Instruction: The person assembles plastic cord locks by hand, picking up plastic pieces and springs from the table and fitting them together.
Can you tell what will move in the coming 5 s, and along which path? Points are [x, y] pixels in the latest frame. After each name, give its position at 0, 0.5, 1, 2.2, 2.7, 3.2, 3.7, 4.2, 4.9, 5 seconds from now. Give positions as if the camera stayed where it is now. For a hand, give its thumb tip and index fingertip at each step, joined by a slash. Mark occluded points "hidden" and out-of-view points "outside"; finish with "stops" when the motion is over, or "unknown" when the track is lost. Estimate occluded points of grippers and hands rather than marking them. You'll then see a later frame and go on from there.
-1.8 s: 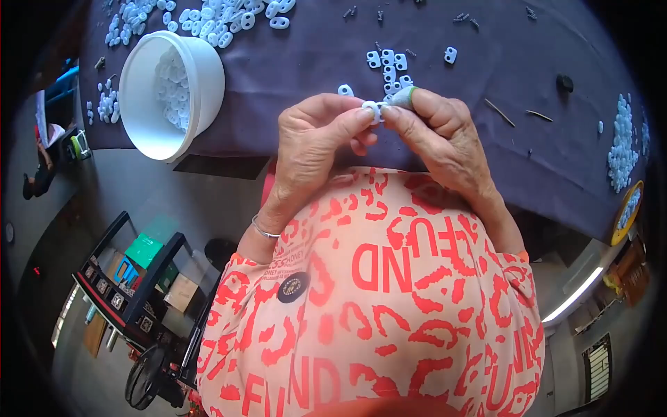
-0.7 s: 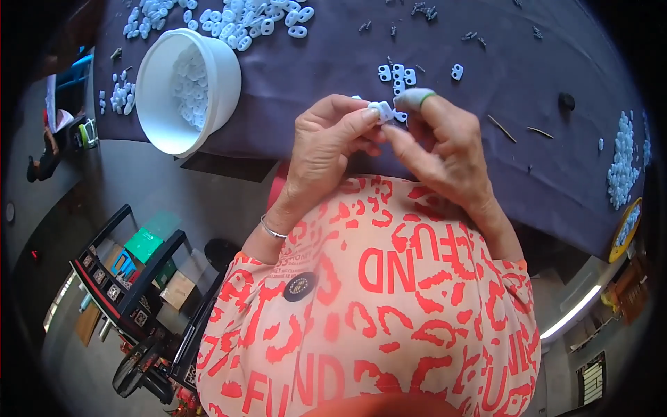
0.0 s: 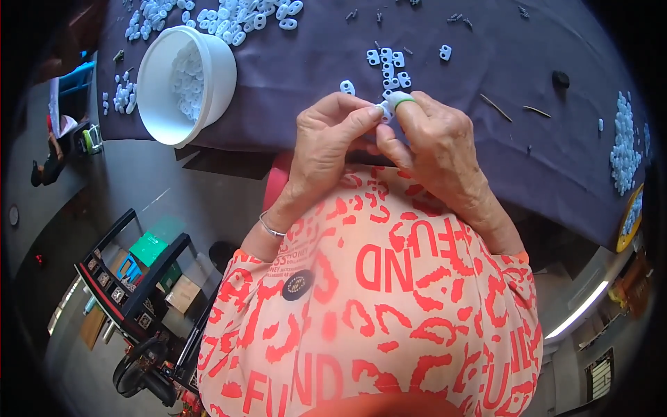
white oval cord lock housing: [384, 113] [385, 116] [384, 122] [224, 87] hidden hidden hidden hidden hidden hidden
white square cord lock plunger: [373, 57] [373, 57] [373, 57] [373, 57] [373, 57] [373, 54] hidden hidden [400, 97] [403, 97]
small metal spring: [351, 15] [351, 15] [351, 15] [351, 15] [351, 15] [351, 15] [351, 15] [352, 17] [389, 96] [389, 97]
left hand: [369, 106]/[375, 110] [371, 109]/[379, 113] [372, 117]/[380, 119] [213, 91]/[212, 82] [325, 86]/[314, 74] [356, 95]/[344, 86] [330, 48]/[319, 40] [350, 26]/[342, 23] [380, 106]/[374, 87] [381, 108]/[375, 88]
right hand: [387, 124]/[403, 117] [385, 127]/[405, 124] [384, 130]/[402, 132] [380, 101]/[383, 81] [397, 73]/[397, 60] [382, 59]/[387, 51] [389, 70]/[387, 58] [423, 87]/[424, 77] [410, 103]/[404, 92] [413, 101]/[406, 93]

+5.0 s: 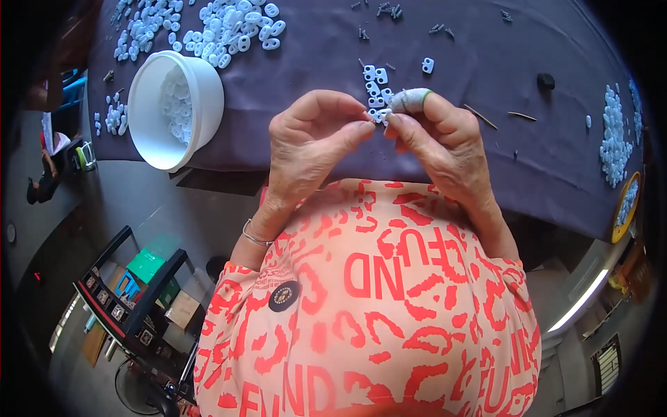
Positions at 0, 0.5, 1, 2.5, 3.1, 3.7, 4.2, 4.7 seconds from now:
white square cord lock plunger: [385, 116] [380, 120] [376, 127] [385, 140] [377, 140] stops
small metal spring: [371, 118] [374, 121] [371, 126] [345, 128] [363, 141] [370, 144] stops
left hand: [364, 126]/[358, 106] [368, 129]/[361, 107] [365, 138]/[361, 114] [343, 139]/[333, 126] [352, 144]/[343, 128] [360, 150]/[350, 129] [360, 150]/[352, 132] [363, 147]/[356, 130]
right hand: [396, 118]/[389, 110] [388, 122]/[385, 120] [382, 132]/[382, 135] [391, 141]/[387, 138] [382, 142]/[381, 139] [380, 143]/[380, 144] [377, 146]/[377, 150] [381, 140]/[374, 141]

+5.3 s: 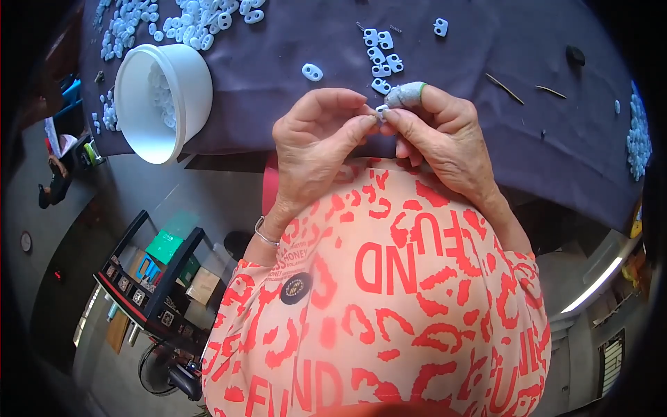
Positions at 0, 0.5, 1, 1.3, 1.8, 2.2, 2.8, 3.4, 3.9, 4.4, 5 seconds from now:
white oval cord lock housing: [312, 72] [312, 72] [312, 72] [312, 72] [312, 72] [312, 72] [312, 72] [312, 72] [311, 71] [355, 106] [366, 117]
white square cord lock plunger: [382, 113] [383, 110] [388, 105] [387, 105] [385, 105] [393, 102] [389, 100] [386, 103] [389, 100] [392, 105] [388, 112]
left hand: [365, 118]/[360, 99] [369, 115]/[363, 99] [369, 115]/[359, 91] [374, 114]/[375, 109] [374, 114]/[375, 107] [304, 92]/[285, 83] [367, 106]/[369, 100] [373, 104]/[375, 106] [313, 80]/[292, 72] [343, 102]/[344, 91] [355, 113]/[356, 104]
right hand: [393, 113]/[383, 110] [391, 111]/[386, 113] [395, 105]/[390, 108] [394, 107]/[389, 110] [392, 105]/[388, 109] [400, 100]/[394, 105] [397, 98]/[391, 103] [393, 103]/[387, 107] [397, 100]/[391, 105] [400, 104]/[395, 107] [395, 112]/[391, 115]

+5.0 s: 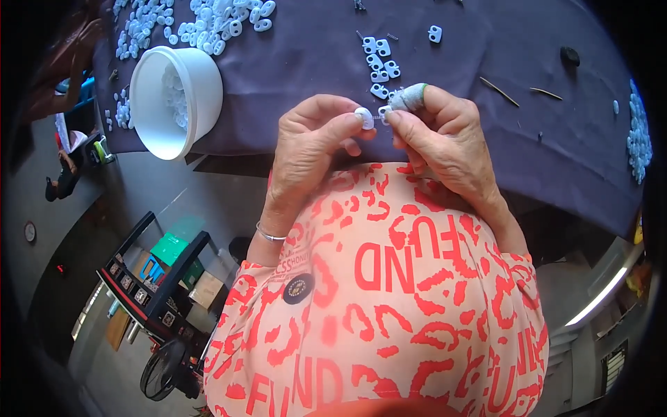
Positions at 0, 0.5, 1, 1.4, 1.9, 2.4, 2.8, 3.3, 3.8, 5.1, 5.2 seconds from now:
white oval cord lock housing: [364, 118] [368, 118] [369, 119] [370, 117] [368, 113] [362, 109] [373, 114] [373, 116] [371, 117] [162, 106] [165, 96]
white square cord lock plunger: [386, 115] [381, 116] [379, 116] [379, 116] [378, 112] [372, 103] [380, 108] hidden hidden hidden hidden
left hand: [355, 116]/[356, 108] [359, 117]/[360, 111] [359, 118]/[362, 112] [362, 118]/[363, 111] [363, 114]/[363, 108] [349, 104]/[353, 103] [355, 108]/[362, 107] [362, 114]/[368, 115] [363, 117]/[368, 117] [163, 109]/[160, 103] [162, 100]/[155, 95]
right hand: [392, 114]/[389, 118] [387, 114]/[387, 120] [385, 113]/[384, 119] [386, 115]/[385, 121] [384, 111]/[382, 118] [374, 120]/[381, 97] [375, 125]/[393, 116] [376, 127]/[395, 125] [373, 130]/[391, 127] [433, 36]/[449, 27] [427, 35]/[440, 27]

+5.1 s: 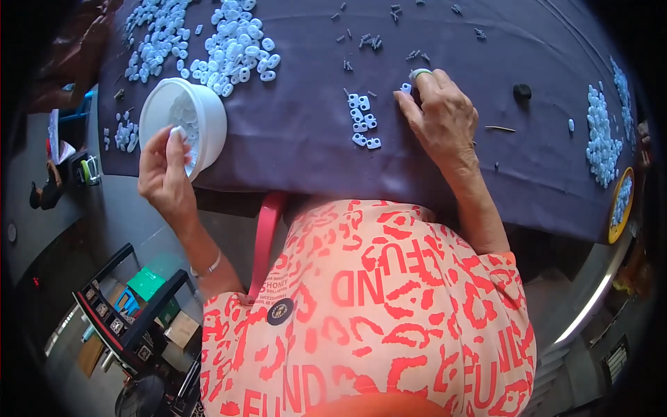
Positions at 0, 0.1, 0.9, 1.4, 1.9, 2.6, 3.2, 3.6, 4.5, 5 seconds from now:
white square cord lock plunger: [405, 90] [402, 87] [399, 107] [395, 110] [385, 115] [367, 126] [369, 129] [367, 132] [366, 136] [360, 144]
small metal spring: [347, 66] [347, 66] [347, 66] [357, 67] [325, 88] [360, 127] hidden hidden hidden [355, 142]
left hand: [177, 136]/[174, 131] [176, 128]/[169, 122] [342, 69]/[330, 66] [351, 68]/[342, 62] [329, 95]/[320, 82] [358, 136]/[351, 112] unknown
right hand: [406, 92]/[419, 83] [401, 91]/[412, 84] [402, 111]/[404, 102] [397, 113]/[399, 104] [389, 117]/[386, 107] [376, 125]/[369, 119] [378, 129]/[372, 126] [375, 134]/[370, 130] [374, 139]/[368, 133] [367, 146]/[361, 144]

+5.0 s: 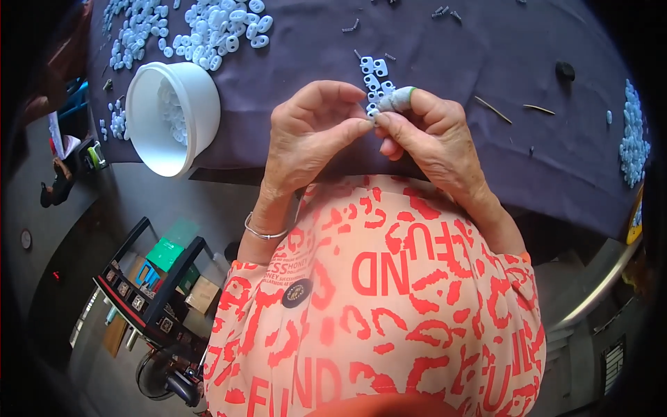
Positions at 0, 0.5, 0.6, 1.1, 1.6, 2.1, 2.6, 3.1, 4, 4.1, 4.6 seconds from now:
white square cord lock plunger: [374, 116] [378, 114] [379, 113] [386, 117] [384, 119] [383, 120] [384, 118] [385, 117] [388, 115] [388, 116] [390, 109]
small metal spring: [368, 113] [369, 110] [371, 110] [368, 103] [377, 120] [377, 119] [376, 115] [378, 116] [381, 114] [382, 115] [382, 106]
left hand: [368, 125]/[358, 95] [369, 120]/[359, 93] [369, 120]/[359, 94] [360, 112]/[364, 95] [368, 126]/[373, 123] [368, 125]/[373, 120] [369, 124]/[368, 117] [367, 126]/[367, 113] [370, 118]/[373, 109] [372, 117]/[377, 109] [361, 106]/[375, 105]
right hand: [382, 117]/[375, 114] [391, 113]/[382, 112] [390, 115]/[382, 114] [397, 115]/[388, 118] [388, 124]/[386, 124] [390, 123]/[383, 119] [400, 108]/[391, 119] [394, 116]/[385, 121] [397, 117]/[393, 117] [394, 119]/[392, 121] [395, 110]/[392, 118]

